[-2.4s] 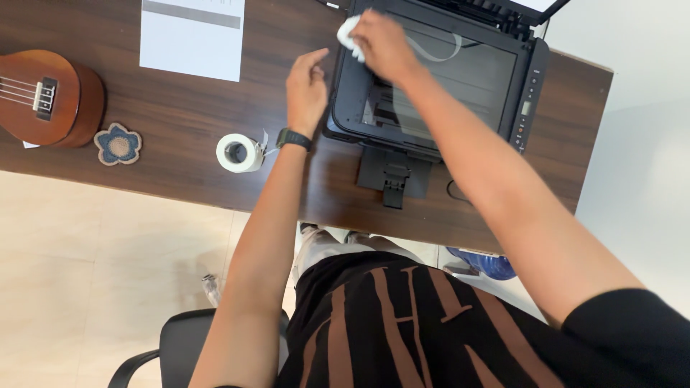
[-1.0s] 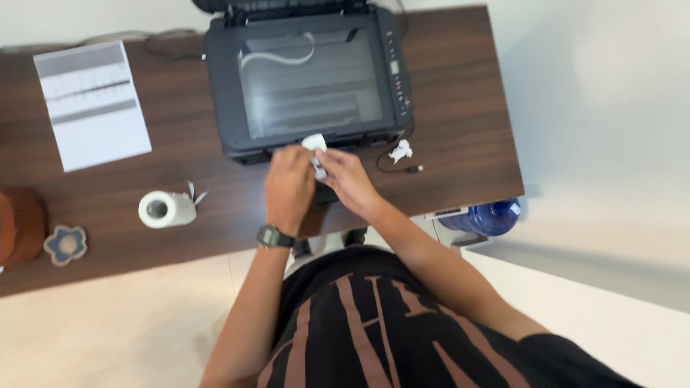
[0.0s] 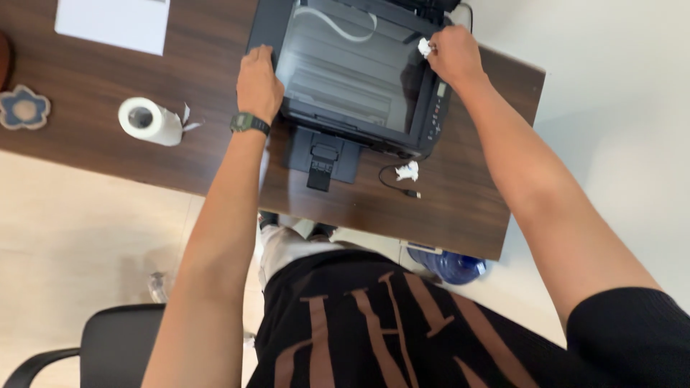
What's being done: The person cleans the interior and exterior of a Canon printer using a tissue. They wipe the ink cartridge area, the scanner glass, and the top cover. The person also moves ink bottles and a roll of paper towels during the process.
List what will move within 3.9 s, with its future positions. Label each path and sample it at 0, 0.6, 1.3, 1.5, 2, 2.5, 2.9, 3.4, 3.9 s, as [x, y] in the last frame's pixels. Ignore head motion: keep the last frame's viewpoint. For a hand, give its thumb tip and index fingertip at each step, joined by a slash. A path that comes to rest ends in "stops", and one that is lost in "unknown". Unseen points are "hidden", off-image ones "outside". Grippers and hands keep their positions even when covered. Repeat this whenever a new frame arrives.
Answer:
crumpled white tissue: [426, 47] [404, 136] [291, 123] [285, 138] [365, 109] [248, 40] [249, 45] [248, 70] hidden
left hand: [264, 72]/[268, 48] [266, 76]/[269, 49] [288, 120]/[289, 106] [277, 136]/[282, 123] [225, 84]/[231, 74] [209, 91]/[209, 75] [198, 95]/[203, 82] [224, 52]/[233, 42] [258, 52]/[261, 40]
right hand: [431, 52]/[432, 48] [405, 143]/[410, 140] [316, 135]/[309, 127] [294, 135]/[294, 131] [362, 113]/[370, 116] [242, 60]/[253, 53] [250, 56]/[261, 50] [253, 87]/[253, 73] outside

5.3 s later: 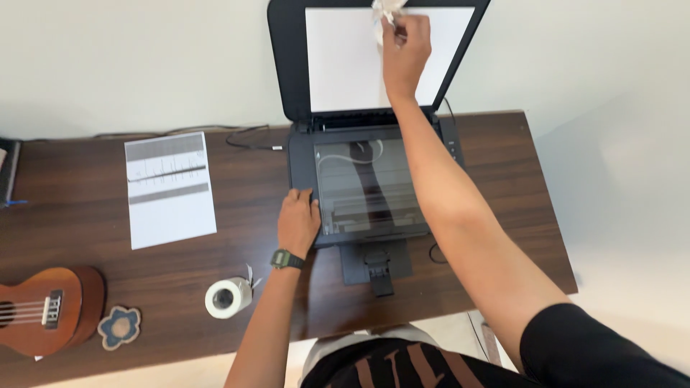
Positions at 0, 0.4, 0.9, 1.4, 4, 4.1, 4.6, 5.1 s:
crumpled white tissue: [386, 11] [364, 21] [334, 24] [286, 59] hidden [410, 98] [355, 210] [326, 229]
left hand: [314, 201]/[310, 190] [321, 188]/[315, 182] [320, 177]/[314, 165] [316, 178]/[313, 165] [323, 179]/[321, 165] [336, 178]/[332, 165] [348, 216]/[345, 205] [322, 235]/[318, 221]
right hand: [377, 24]/[384, 28] [366, 40]/[371, 38] [341, 45]/[342, 40] [308, 67]/[309, 63] unknown

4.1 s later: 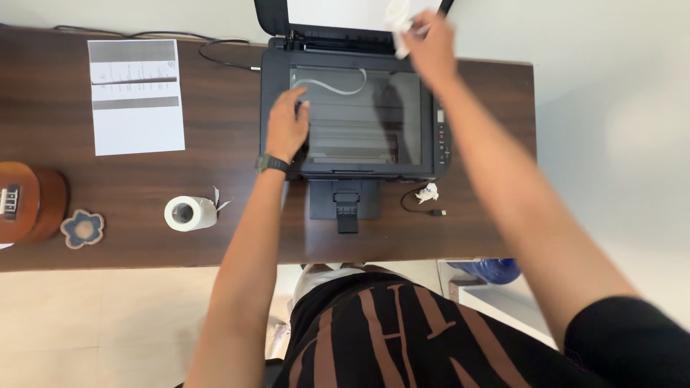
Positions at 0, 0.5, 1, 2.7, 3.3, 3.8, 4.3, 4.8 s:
crumpled white tissue: [399, 22] [320, 136] [290, 151] [269, 149] [256, 140] [334, 173] [284, 170] [233, 177]
black scanner lid with white underside: [350, 14] [350, 14] [350, 14] hidden [347, 116] stops
left hand: [307, 103]/[304, 88] [310, 142]/[309, 129] [281, 158]/[279, 143] [259, 152]/[256, 142] [244, 147]/[240, 137] [335, 181]/[332, 165] [270, 181]/[268, 165] [187, 149]/[163, 133]
right hand: [400, 39]/[407, 32] [337, 134]/[327, 136] [297, 155]/[288, 153] unknown

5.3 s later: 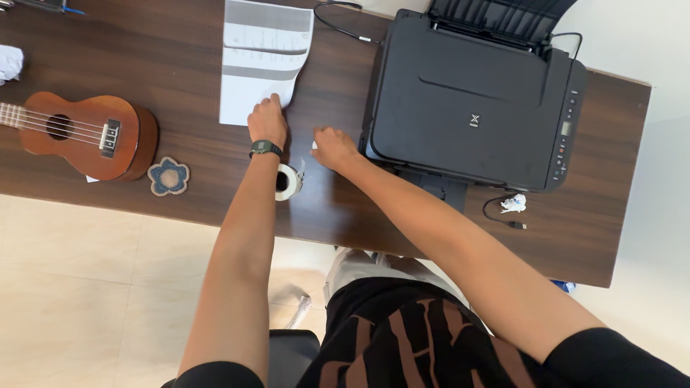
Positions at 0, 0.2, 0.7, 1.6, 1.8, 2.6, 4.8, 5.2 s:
black scanner lid with white underside: [470, 107] [470, 107] [470, 107] [470, 107] [470, 107] [470, 107] [557, 40] [496, 96]
printed sheet with gray stripes: [264, 63] [276, 60] [302, 222] [388, 213] [375, 239] [508, 180] [483, 114] [516, 165]
left hand: [277, 113]/[276, 107] [274, 91]/[268, 81] [285, 132]/[291, 107] [321, 168]/[317, 165] [300, 158]/[293, 164] [429, 167]/[436, 144] [538, 32]/[525, 25] [461, 149]/[474, 136]
right hand: [314, 149]/[321, 140] [309, 129]/[319, 125] [417, 110]/[348, 119] [426, 200]/[398, 185] [415, 207]/[392, 201] [543, 186]/[543, 174] [416, 92]/[427, 60] [410, 167]/[417, 158]

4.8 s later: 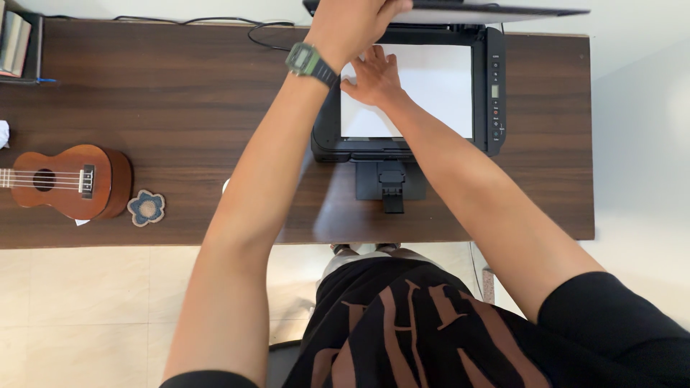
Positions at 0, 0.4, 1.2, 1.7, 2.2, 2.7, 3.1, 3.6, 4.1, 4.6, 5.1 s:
black scanner lid with white underside: [447, 11] [410, 73] [400, 95] [400, 95] [400, 95] [400, 95] [400, 95] [400, 95] [400, 95] hidden hidden
printed sheet with gray stripes: [408, 92] [430, 128] hidden hidden hidden hidden hidden hidden hidden hidden hidden
white paper towel roll: [226, 186] [226, 186] [226, 186] [226, 186] [226, 186] [226, 186] [226, 186] [237, 199] outside outside outside
left hand: [404, 6]/[395, 4] [377, 124]/[386, 111] [343, 211]/[346, 195] [176, 343]/[173, 333] outside outside outside [59, 247]/[76, 242] outside outside outside
right hand: [350, 86]/[353, 55] [349, 153]/[355, 144] [403, 142]/[417, 120] [143, 319]/[137, 310] outside outside outside [225, 204]/[246, 198] outside outside outside

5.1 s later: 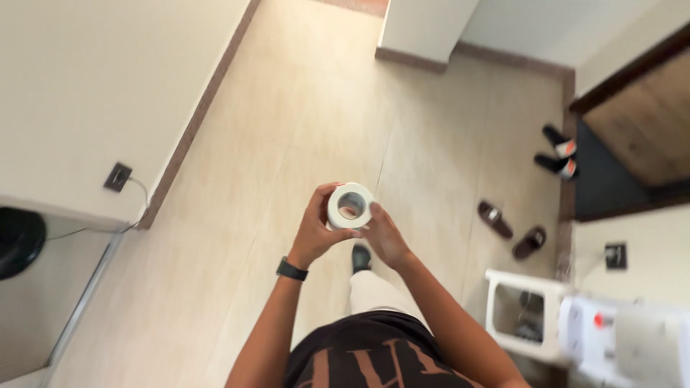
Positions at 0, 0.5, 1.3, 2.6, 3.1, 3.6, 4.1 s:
white paper towel roll: [350, 207] [321, 21] outside outside outside outside outside
left hand: [361, 236]/[343, 186] [333, 41]/[315, 9] outside outside outside outside outside
right hand: [372, 200]/[351, 193] [344, 19]/[331, 30] outside outside outside outside outside

